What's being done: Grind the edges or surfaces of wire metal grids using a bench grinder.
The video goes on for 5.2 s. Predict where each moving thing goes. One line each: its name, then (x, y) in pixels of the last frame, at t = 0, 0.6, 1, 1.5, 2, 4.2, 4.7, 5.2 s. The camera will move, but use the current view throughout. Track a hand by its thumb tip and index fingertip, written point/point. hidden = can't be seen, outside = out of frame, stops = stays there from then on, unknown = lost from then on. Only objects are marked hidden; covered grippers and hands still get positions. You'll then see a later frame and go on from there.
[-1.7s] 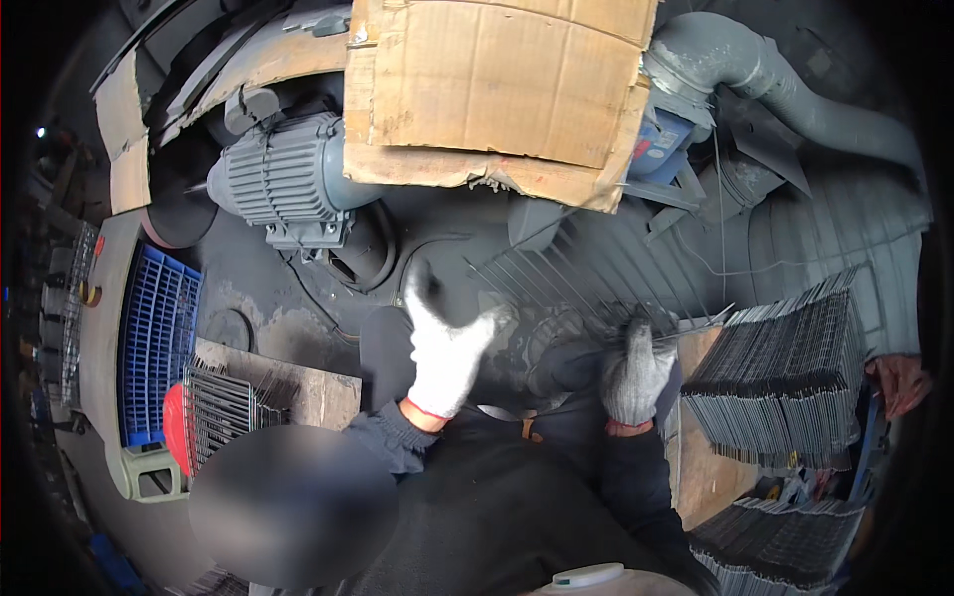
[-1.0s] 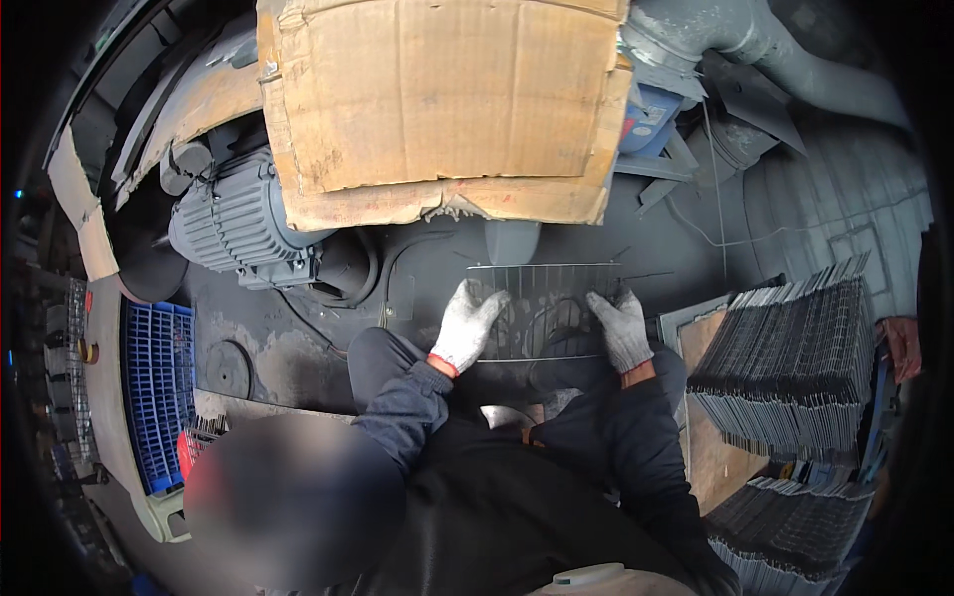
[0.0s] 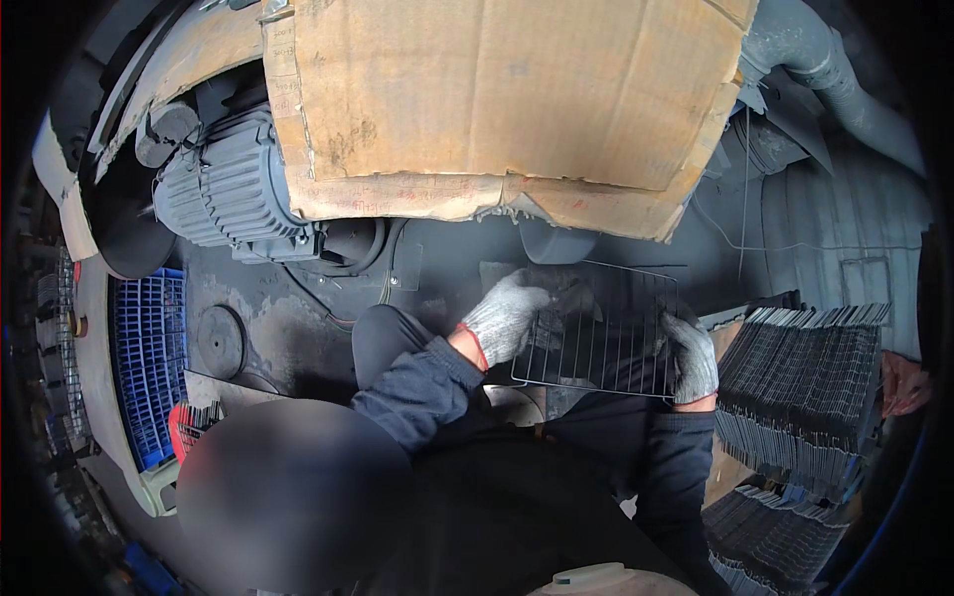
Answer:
wire metal grid: (598, 328) (630, 350) (594, 385) (564, 311) (485, 314) hidden hidden hidden
wire metal grid: hidden hidden hidden hidden hidden hidden (485, 409) (575, 311)
left hand: (535, 292)/(539, 281) (574, 320)/(583, 300) (536, 373)/(541, 347) (518, 295)/(508, 286) (422, 286)/(427, 281) unknown
right hand: (660, 320)/(655, 301) (695, 349)/(698, 321) (664, 384)/(672, 356) (614, 299)/(616, 279) (540, 283)/(535, 284) (859, 485)/(882, 473) (521, 364)/(531, 364) (625, 295)/(627, 284)

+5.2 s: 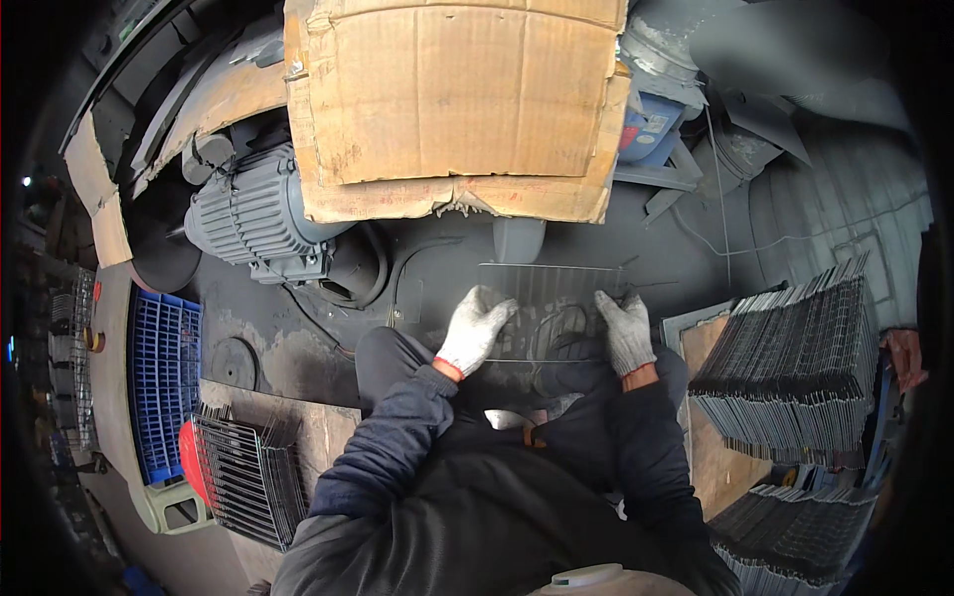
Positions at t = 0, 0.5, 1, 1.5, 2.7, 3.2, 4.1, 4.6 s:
wire metal grid: (549, 313) (543, 316) (552, 323) (573, 325) (533, 306) (517, 338) (512, 321) (532, 320)
left hand: (507, 304)/(499, 299) (502, 311)/(495, 306) (509, 310)/(505, 306) (527, 301)/(529, 294) (443, 374)/(377, 336) (471, 334)/(461, 327) (473, 307)/(469, 301) (477, 302)/(483, 296)
right hand: (593, 293)/(595, 283) (588, 288)/(590, 279) (603, 309)/(596, 299) (627, 311)/(620, 300) (570, 335)/(564, 326) (572, 325)/(580, 301) (567, 298)/(564, 298) (600, 309)/(596, 291)

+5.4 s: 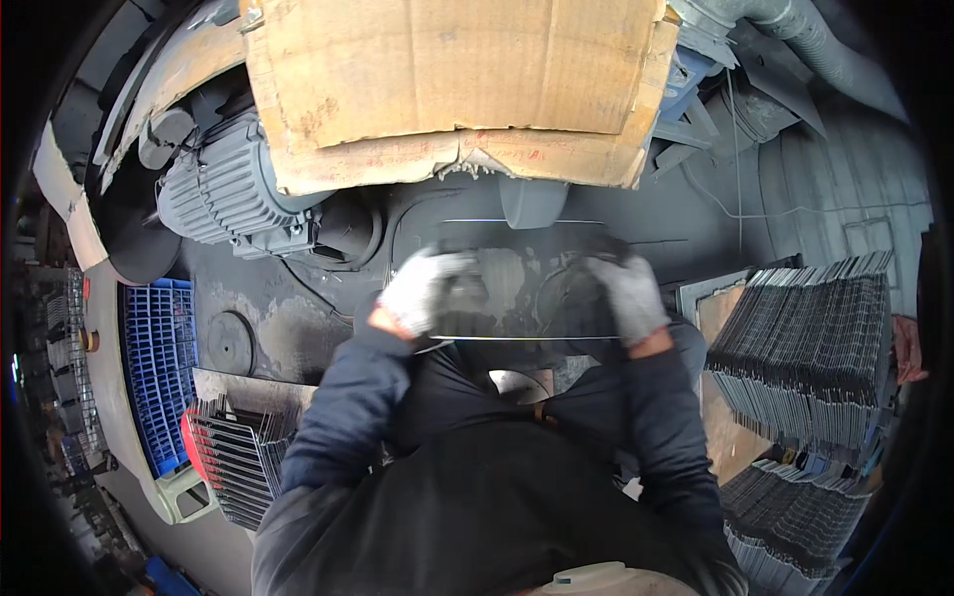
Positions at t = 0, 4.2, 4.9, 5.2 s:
wire metal grid: hidden hidden (505, 304) (552, 274)
right hand: (592, 263)/(586, 256) (875, 429)/(892, 423) (570, 279)/(567, 270) (605, 260)/(603, 247)

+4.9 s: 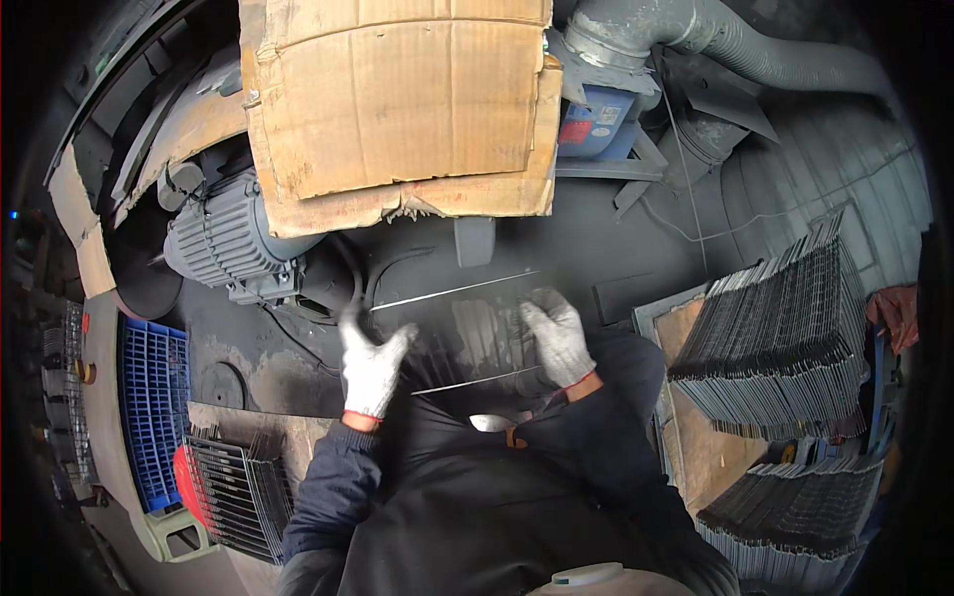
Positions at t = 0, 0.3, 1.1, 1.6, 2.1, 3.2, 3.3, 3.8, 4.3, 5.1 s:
wire metal grid: (459, 332) (506, 306) (474, 317) (453, 313) (405, 335) (456, 312) (461, 333) (475, 310) (443, 326) (532, 317)
left hand: (403, 329)/(360, 304) (461, 306)/(452, 303) (439, 312)/(438, 302) (410, 301)/(416, 299) (347, 342)/(349, 332) (374, 343)/(366, 339) (412, 340)/(400, 336) (435, 315)/(425, 312) (401, 314)/(402, 312) (478, 301)/(483, 299)
right hand: (519, 307)/(516, 299) (553, 288)/(551, 277) (536, 295)/(528, 299) (516, 297)/(509, 288) (449, 313)/(447, 313) (541, 353)/(560, 315) (533, 324)/(540, 294) (516, 289)/(517, 278) (508, 314)/(496, 302) (589, 293)/(582, 283)

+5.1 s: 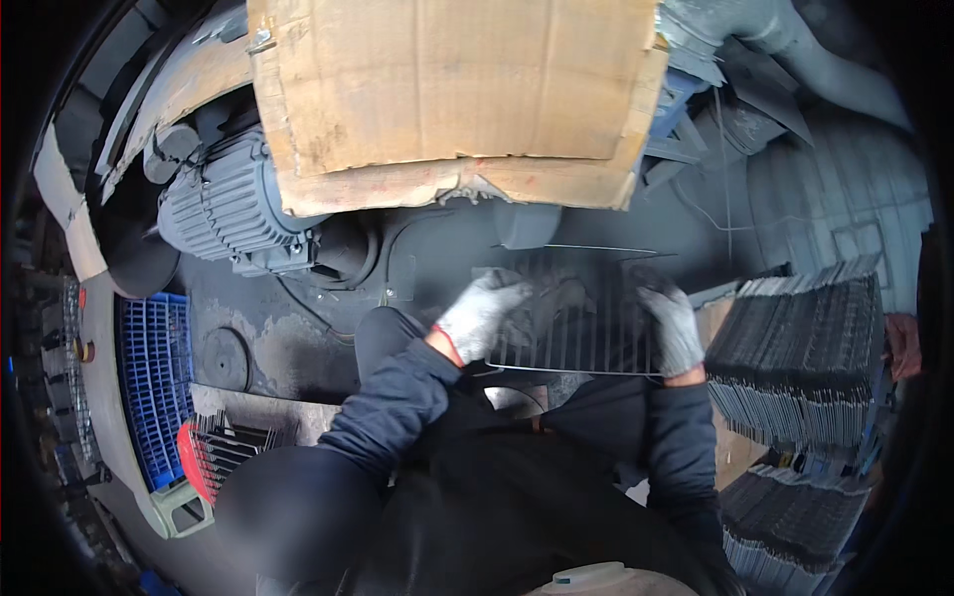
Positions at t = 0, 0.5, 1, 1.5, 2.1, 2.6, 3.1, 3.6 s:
wire metal grid: (577, 310) (569, 360) (587, 322) (552, 312) (516, 310) (901, 402) (890, 352) (885, 338)
left hand: (521, 288)/(525, 284) (509, 350)/(506, 337) (523, 388)/(462, 368) (491, 321)/(487, 321) (456, 290)/(456, 288) (612, 349)/(614, 335) (563, 379)/(564, 373) (618, 316)/(582, 293)
right hand: (637, 289)/(629, 277) (659, 332)/(673, 297) (665, 341)/(673, 325) (617, 346)/(623, 323) (574, 311)/(570, 304) unknown

